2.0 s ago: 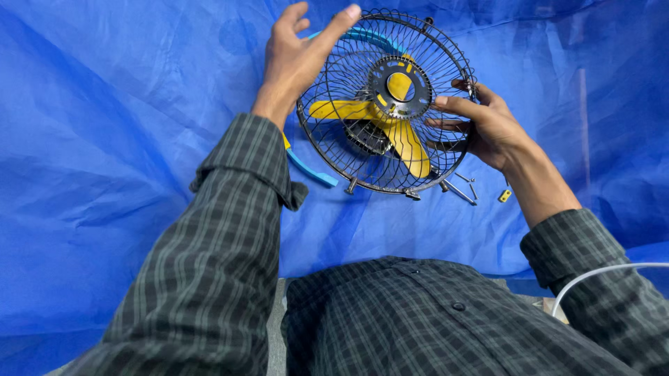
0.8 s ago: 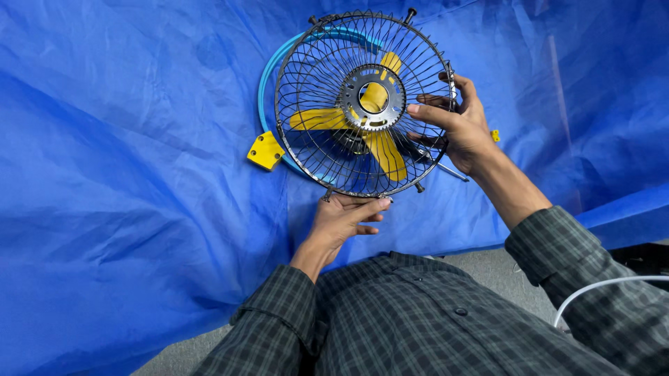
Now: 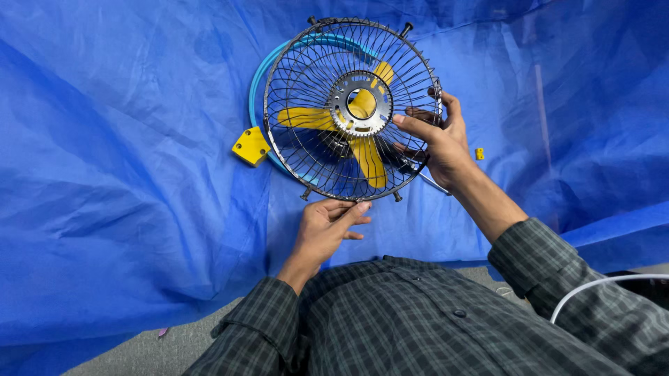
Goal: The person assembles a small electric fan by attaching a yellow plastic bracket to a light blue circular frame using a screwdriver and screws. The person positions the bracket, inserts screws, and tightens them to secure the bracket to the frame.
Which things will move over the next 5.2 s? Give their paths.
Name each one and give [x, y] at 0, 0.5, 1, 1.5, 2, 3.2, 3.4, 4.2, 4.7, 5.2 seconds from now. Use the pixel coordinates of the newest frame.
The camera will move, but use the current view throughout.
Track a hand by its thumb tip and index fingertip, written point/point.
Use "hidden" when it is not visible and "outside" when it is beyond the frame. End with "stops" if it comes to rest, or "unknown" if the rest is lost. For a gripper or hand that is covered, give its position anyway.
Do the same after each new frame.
small fan with black wire cage and yellow blades: [353, 110] [354, 106] [358, 104] [356, 106] [354, 107] [357, 105] [355, 104] [362, 99] [351, 99] [346, 98]
left hand: [363, 206]/[366, 207] [359, 202]/[363, 208] [330, 187]/[362, 206] [331, 181]/[359, 213] [335, 185]/[364, 207] [340, 179]/[381, 208] [341, 178]/[385, 206] [315, 183]/[331, 207] [319, 94]/[270, 73] [304, 101]/[269, 92]
right hand: [399, 121]/[430, 93] [399, 125]/[434, 95] [406, 119]/[436, 97] [402, 123]/[437, 96] [400, 120]/[438, 92] [405, 116]/[435, 94] [406, 116]/[436, 92] [411, 115]/[446, 87] [398, 111]/[435, 78] [439, 84]/[429, 83]

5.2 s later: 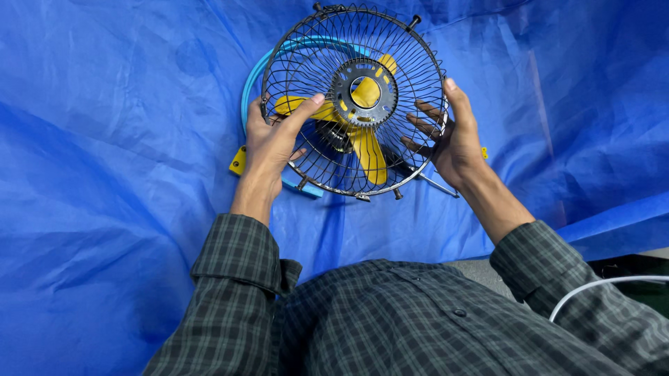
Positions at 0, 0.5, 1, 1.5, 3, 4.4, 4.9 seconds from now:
small fan with black wire cage and yellow blades: [354, 101] [360, 97] [367, 86] [376, 94] stops
light blue circular frame: [311, 116] [311, 116] [309, 116] [293, 100] [330, 118] [317, 117] [318, 117]
yellow plastic bracket: [240, 161] [240, 161] [256, 171] [259, 171] [332, 203] [323, 203] [325, 205]
black-handled screwdriver: [414, 172] [414, 172] [414, 172] [421, 173] [470, 131] [392, 185] [390, 184]
left hand: [316, 103]/[279, 97] [264, 125]/[229, 116] [254, 124]/[232, 121] [238, 113]/[240, 119] [335, 212]/[281, 168] [306, 192]/[292, 167] [321, 193]/[295, 167]
right hand: [449, 85]/[436, 86] [421, 101]/[430, 79] [435, 79]/[428, 84] [439, 151]/[431, 146] [443, 131]/[436, 124] [371, 194]/[393, 172] [374, 193]/[383, 165]

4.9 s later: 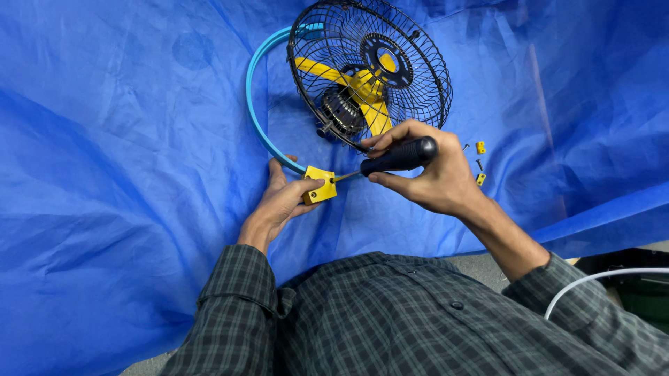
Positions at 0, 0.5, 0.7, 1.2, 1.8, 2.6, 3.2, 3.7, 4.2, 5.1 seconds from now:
black-handled screwdriver: [384, 162] [378, 155] [372, 157] [375, 150] [375, 151] [375, 150] [458, 127] [493, 147] [482, 134] [444, 131]
left hand: [318, 181]/[293, 157] [326, 181]/[284, 161] [327, 178]/[287, 163] [326, 189]/[298, 167] [329, 189]/[292, 165] [328, 189]/[292, 164] [325, 180]/[290, 165] [326, 182]/[293, 164] [325, 182]/[291, 164] [331, 190]/[294, 164]
right hand: [370, 177]/[379, 150] [376, 165]/[384, 118] [373, 168]/[372, 119] [380, 156]/[387, 90] [372, 150]/[381, 90] [380, 146]/[386, 86] [491, 101]/[518, 75] [532, 138]/[526, 139] [509, 119]/[507, 122] [473, 87]/[486, 75]

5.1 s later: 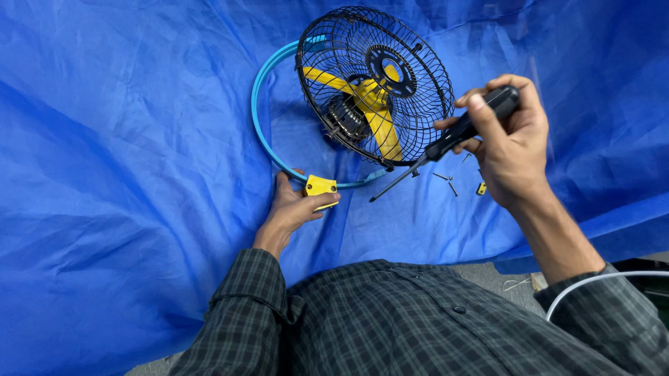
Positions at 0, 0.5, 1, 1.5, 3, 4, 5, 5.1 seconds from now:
black-handled screwdriver: [447, 141] [391, 167] [382, 174] [375, 172] [502, 115] [430, 150] [439, 153] [439, 153]
right hand: [476, 98]/[489, 87] [392, 161]/[413, 145] [383, 175]/[400, 158] [379, 184]/[385, 145] [560, 75]/[585, 44] [437, 117]/[461, 112] [464, 197]/[468, 185] [463, 192]/[467, 179]

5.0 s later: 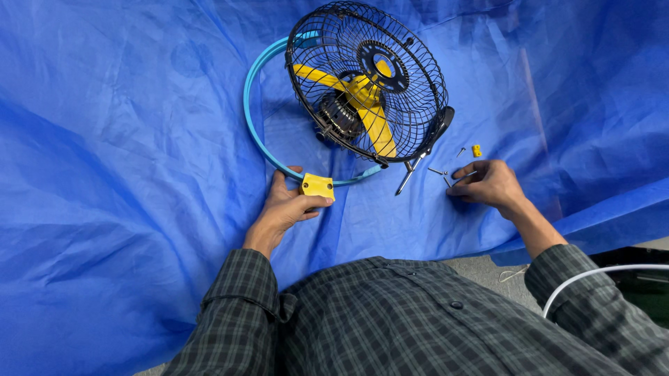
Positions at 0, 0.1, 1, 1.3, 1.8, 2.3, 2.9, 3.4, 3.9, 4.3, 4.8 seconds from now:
yellow plastic bracket: [318, 188] [317, 189] [312, 192] [316, 190] [318, 189] [321, 188] [325, 187] [330, 187] stops
small metal screw: [461, 151] [461, 151] [457, 154] [469, 157] [437, 180] [429, 188] [455, 171] [371, 212] [329, 199] [326, 197] [325, 196]
small metal screw: [447, 183] [446, 181] hidden hidden hidden hidden [419, 197] stops
left hand: [328, 203]/[297, 170] [328, 203]/[298, 168] [318, 183]/[293, 170] [315, 177]/[298, 168] [321, 181]/[296, 166] [319, 178]/[296, 165] [322, 190]/[299, 162] [318, 200]/[293, 159] [319, 196]/[297, 165] [321, 191]/[292, 163] [324, 186]/[293, 163]
right hand: [452, 191]/[456, 179] [451, 186]/[455, 173] [462, 149]/[462, 149] [474, 148]/[470, 147] [448, 175]/[441, 175] [430, 188]/[433, 185] [456, 176]/[458, 176] [386, 212]/[378, 206] [341, 199]/[340, 190] [339, 200]/[337, 192] [336, 201]/[334, 193]

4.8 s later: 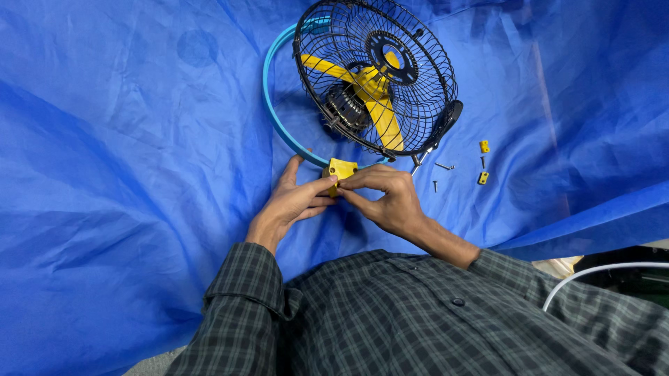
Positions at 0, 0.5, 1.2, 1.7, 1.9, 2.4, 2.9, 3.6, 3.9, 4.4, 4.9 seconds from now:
long metal screw: [444, 166] [444, 166] [442, 166] [430, 184] stops
left hand: [333, 178]/[301, 154] [335, 183]/[302, 157] [331, 172]/[330, 171] [333, 181]/[321, 169] [331, 182]/[319, 169] [331, 175]/[325, 172] [335, 174]/[330, 173] [334, 173]/[328, 172] [332, 172]/[328, 172] [335, 178]/[333, 178] [338, 176]/[335, 180]
right hand: [345, 193]/[344, 184] [351, 203]/[344, 189] [452, 169]/[453, 156] [465, 161]/[466, 157] [469, 159]/[469, 154] [404, 190]/[399, 202] [343, 186]/[345, 180] [344, 186]/[347, 182] [346, 190]/[348, 176] [349, 170]/[348, 165] [347, 171]/[344, 166]

